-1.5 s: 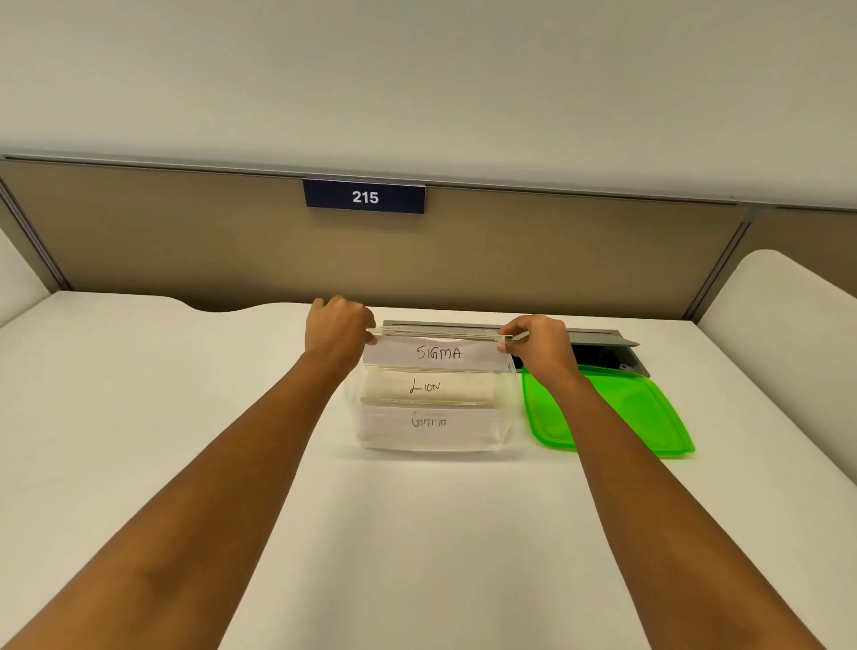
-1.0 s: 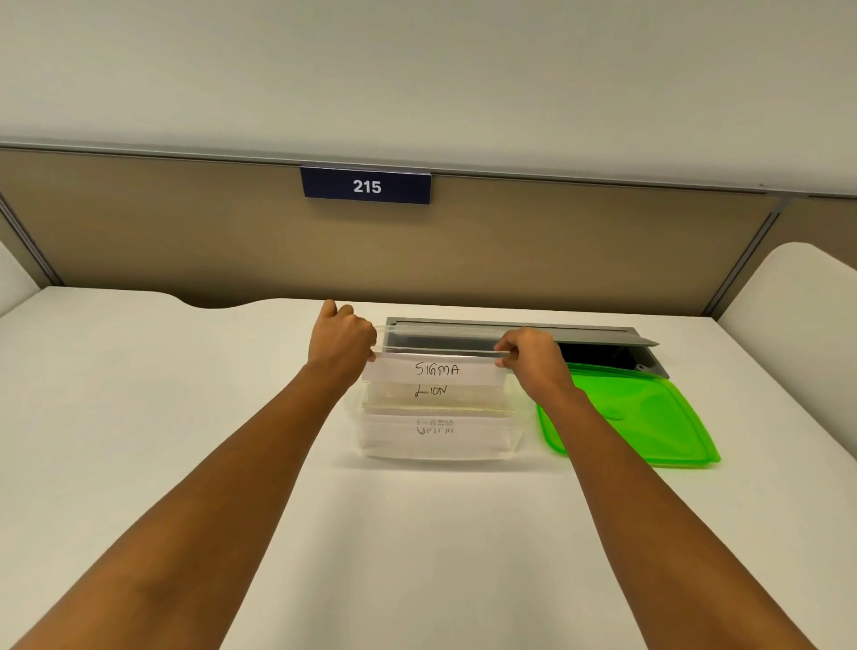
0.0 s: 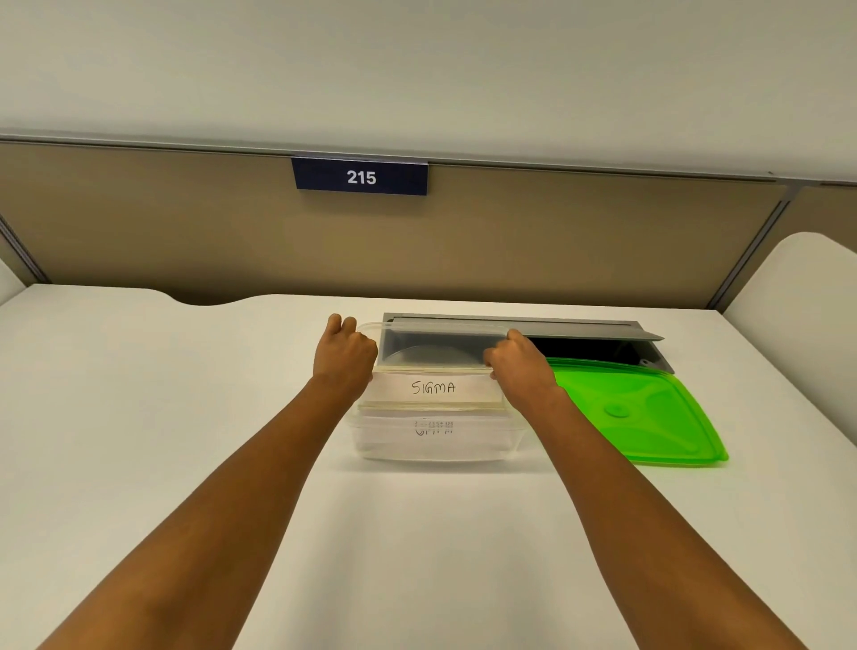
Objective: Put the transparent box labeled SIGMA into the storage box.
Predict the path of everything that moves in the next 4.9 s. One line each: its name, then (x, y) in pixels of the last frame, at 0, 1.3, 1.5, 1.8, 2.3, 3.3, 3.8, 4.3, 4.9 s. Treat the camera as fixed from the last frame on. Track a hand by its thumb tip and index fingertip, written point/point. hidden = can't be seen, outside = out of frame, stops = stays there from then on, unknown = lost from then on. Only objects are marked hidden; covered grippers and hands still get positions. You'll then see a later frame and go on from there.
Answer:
transparent box labeled SIGMA: (433, 387) (432, 387) (432, 387) (432, 387) (426, 392) (380, 585) (381, 604) (355, 552) (360, 542)
clear plastic storage box: (435, 399) (435, 399) (437, 395) (436, 395) (431, 399) (392, 597) (390, 620) (360, 572) (356, 565)
left hand: (366, 366)/(358, 350) (332, 334)/(346, 331) (351, 337)/(375, 342) (353, 341)/(371, 340) (338, 345)/(359, 342) (240, 509)/(274, 512) (236, 557)/(270, 566) (221, 518)/(264, 470) (221, 503)/(255, 461)
right hand: (500, 361)/(493, 356) (541, 336)/(524, 337) (538, 342)/(507, 333) (524, 348)/(496, 345) (526, 345)/(503, 349) (553, 505)/(514, 549) (543, 538)/(510, 494) (478, 495)/(459, 475) (474, 499)/(444, 488)

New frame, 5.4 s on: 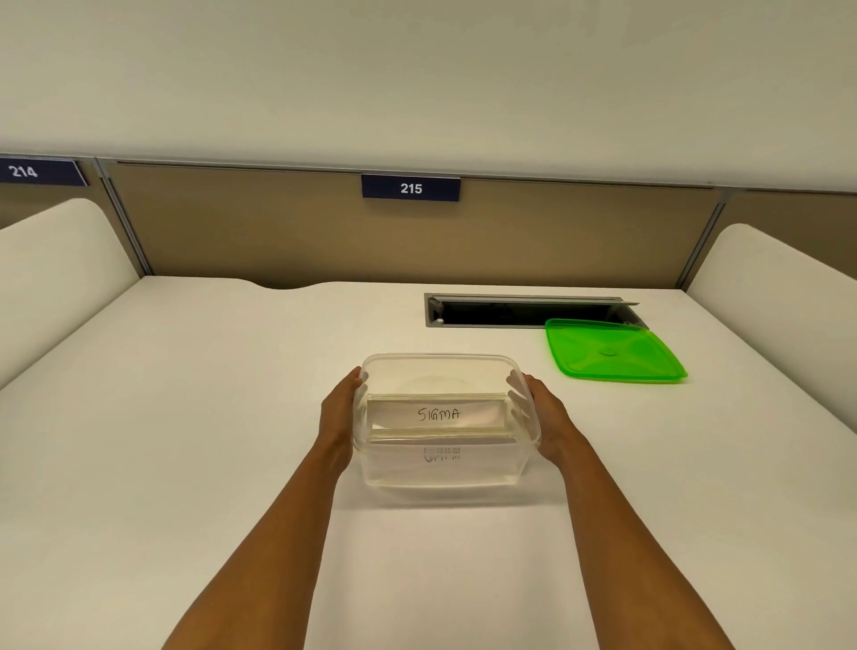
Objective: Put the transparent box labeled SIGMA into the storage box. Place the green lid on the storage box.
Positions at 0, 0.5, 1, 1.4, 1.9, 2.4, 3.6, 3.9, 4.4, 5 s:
green plastic lid: (613, 351) (613, 351) (613, 351) (613, 351) (610, 351) (632, 314) (470, 349) (450, 382) (451, 409) (447, 406)
left hand: (363, 378)/(370, 372) (350, 363)/(357, 364) (468, 288)/(472, 285) (549, 312)/(546, 307) (555, 335)/(547, 339) (560, 293)/(581, 296) (389, 340)/(396, 289) (372, 351)/(364, 325) (374, 376)/(364, 352) (367, 367)/(363, 355)
right hand: (520, 379)/(502, 379) (541, 372)/(526, 364) (634, 328)/(615, 326) (674, 328)/(662, 329) (660, 342)/(664, 344) (710, 296)/(685, 302) (535, 324)/(534, 316) (511, 356)/(517, 348) (513, 375)/(522, 368) (517, 355)/(518, 365)

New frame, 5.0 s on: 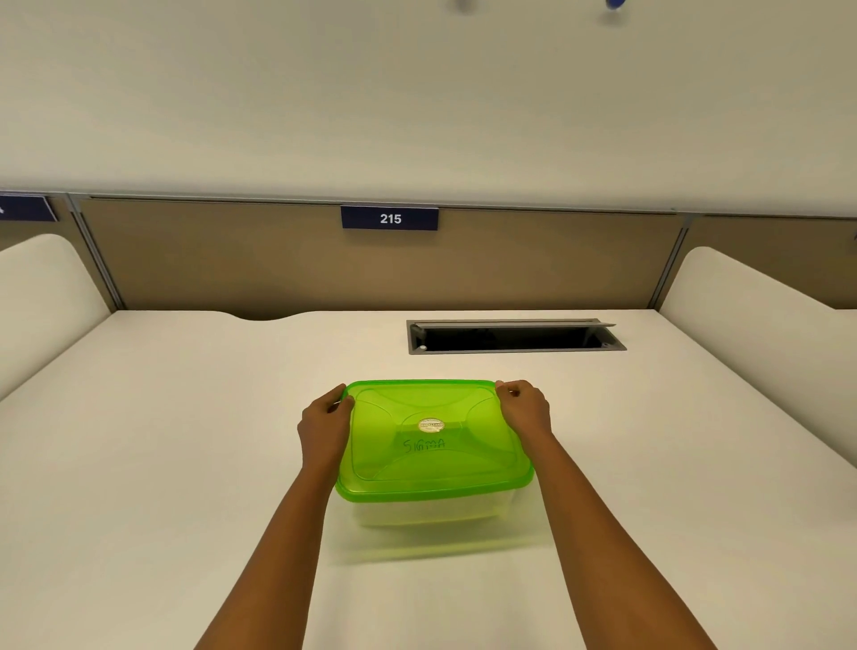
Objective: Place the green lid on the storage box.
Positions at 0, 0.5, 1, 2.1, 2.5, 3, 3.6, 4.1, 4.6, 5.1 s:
left hand: (349, 400)/(345, 388) (346, 399)/(342, 387) (348, 398)/(344, 387) (361, 387)/(349, 404) (363, 393)/(355, 402) (357, 381)/(341, 406) (351, 454)/(335, 461) (355, 457)/(335, 470) (354, 463)/(329, 472) (356, 470)/(328, 470)
right hand: (501, 381)/(501, 392) (494, 370)/(494, 396) (491, 374)/(494, 392) (491, 376)/(495, 401) (490, 377)/(492, 405) (493, 369)/(499, 400) (508, 441)/(510, 446) (508, 456)/(510, 459) stops

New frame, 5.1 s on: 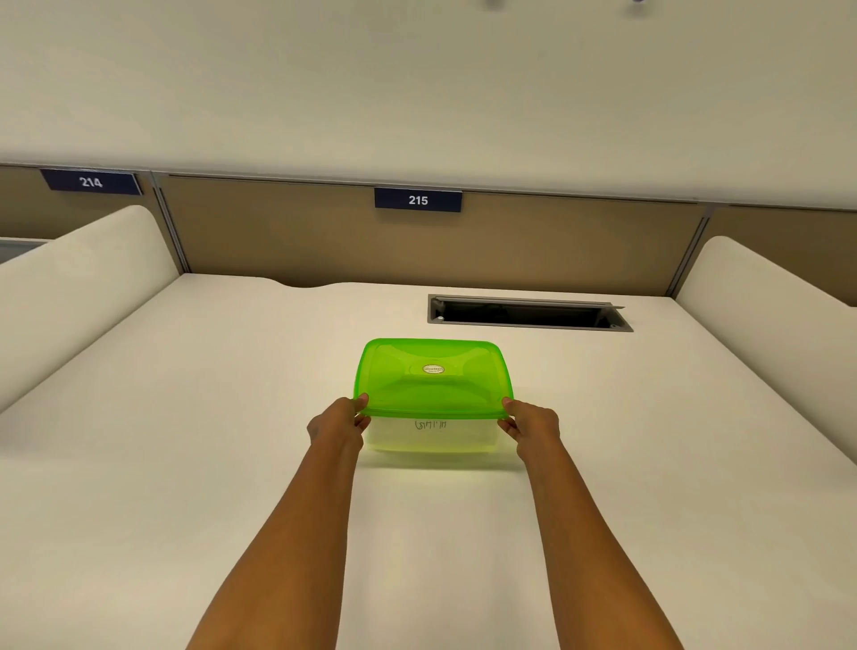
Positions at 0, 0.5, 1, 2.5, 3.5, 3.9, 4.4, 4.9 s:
left hand: (372, 401)/(350, 400) (364, 398)/(363, 408) (362, 351)/(361, 368) (359, 354)/(375, 357) (366, 390)/(357, 399) (361, 391)/(350, 383) (394, 419)/(366, 386) (366, 406)/(354, 356)
right hand: (499, 401)/(504, 407) (500, 400)/(504, 404) (495, 350)/(506, 370) (496, 362)/(501, 374) (498, 405)/(502, 409) (500, 399)/(518, 394) (490, 424)/(505, 387) (508, 422)/(513, 397)

